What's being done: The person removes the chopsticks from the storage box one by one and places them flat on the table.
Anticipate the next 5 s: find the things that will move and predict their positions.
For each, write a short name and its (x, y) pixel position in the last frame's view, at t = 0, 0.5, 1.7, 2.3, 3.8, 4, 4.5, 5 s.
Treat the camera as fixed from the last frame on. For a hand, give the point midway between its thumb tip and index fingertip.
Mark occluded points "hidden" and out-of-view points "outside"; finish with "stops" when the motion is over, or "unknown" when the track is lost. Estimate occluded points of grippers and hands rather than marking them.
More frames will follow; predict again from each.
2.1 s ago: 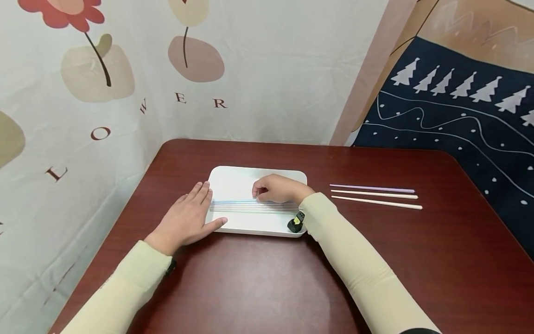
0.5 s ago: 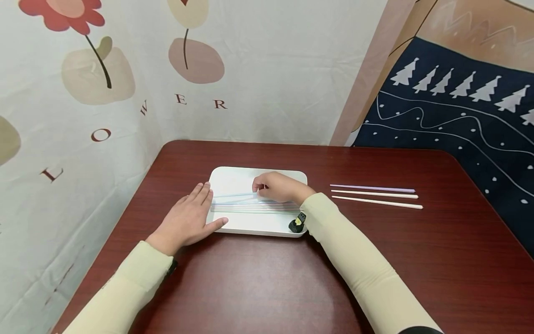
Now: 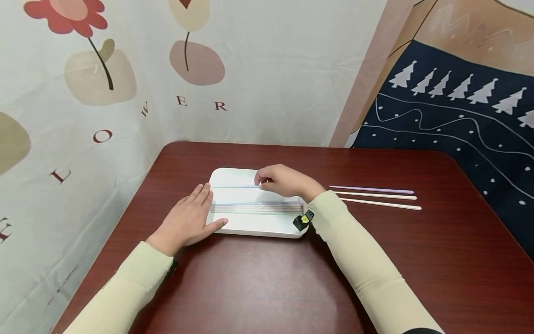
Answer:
blue chopstick: (258, 186) (282, 179) (375, 197) (379, 209) stops
right hand: (252, 187) (274, 181) (368, 199) (370, 209) (351, 198) (330, 191) (286, 186) (260, 193)

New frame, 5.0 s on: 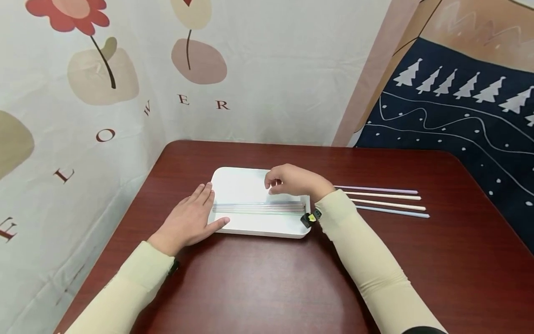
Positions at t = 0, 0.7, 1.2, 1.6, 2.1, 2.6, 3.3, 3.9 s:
blue chopstick: (259, 203) (259, 203) (257, 200) (257, 200) (259, 194) (263, 185) (311, 188) (365, 201)
right hand: (262, 192) (252, 202) (253, 201) (252, 201) (255, 194) (258, 185) (305, 189) (358, 201)

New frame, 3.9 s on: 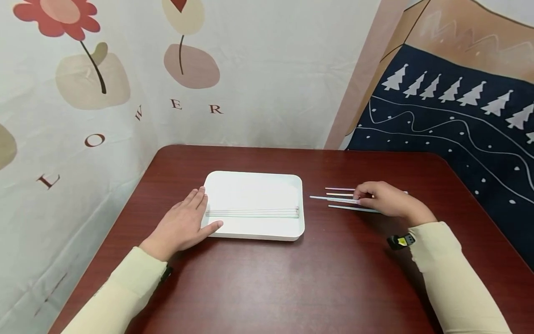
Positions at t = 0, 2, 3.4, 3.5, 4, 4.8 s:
blue chopstick: (357, 201) (375, 218) stops
right hand: (350, 202) (368, 219) (282, 185) (273, 186) (248, 197) (243, 205)

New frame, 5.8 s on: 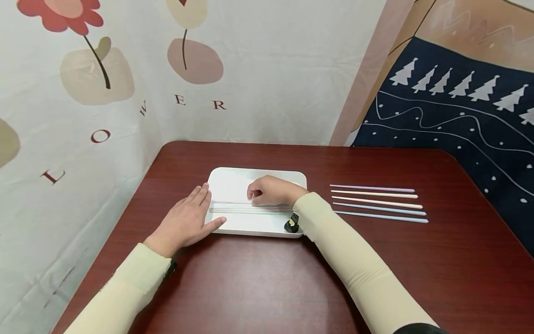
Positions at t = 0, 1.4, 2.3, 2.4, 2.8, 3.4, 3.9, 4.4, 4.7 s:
pink chopstick: (254, 202) (253, 192) (281, 187) (289, 186) (322, 192) (362, 210) (376, 219) (383, 221) (382, 223)
right hand: (245, 201) (246, 191) (274, 186) (281, 186) (313, 194) (350, 210) (366, 220) (374, 222) (372, 224)

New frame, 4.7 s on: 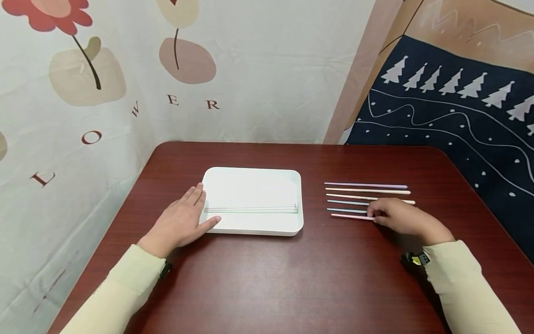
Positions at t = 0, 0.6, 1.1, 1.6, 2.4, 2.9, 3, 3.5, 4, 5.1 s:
pale green chopstick: (250, 208) (250, 208) (250, 208) (250, 208) (250, 208) (250, 208) (250, 208) (250, 204) (249, 201) (249, 196)
right hand: (365, 220) (367, 220) (342, 204) (291, 188) (247, 197) (244, 205) (244, 206) (243, 202) (241, 202) (243, 195)

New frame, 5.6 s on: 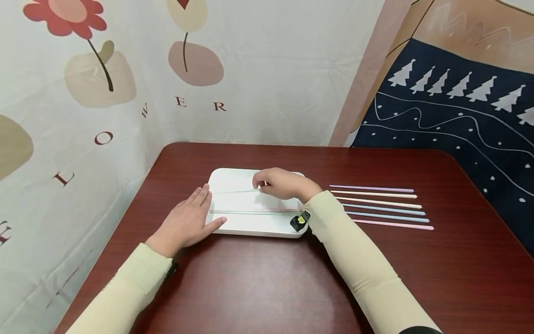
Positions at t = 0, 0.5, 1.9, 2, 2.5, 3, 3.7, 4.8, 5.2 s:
pale green chopstick: (258, 190) (267, 182) (358, 205) (363, 208) (383, 223) (386, 229) stops
right hand: (252, 190) (260, 182) (350, 206) (354, 210) (374, 224) (378, 229) (376, 230) (320, 197) (290, 188)

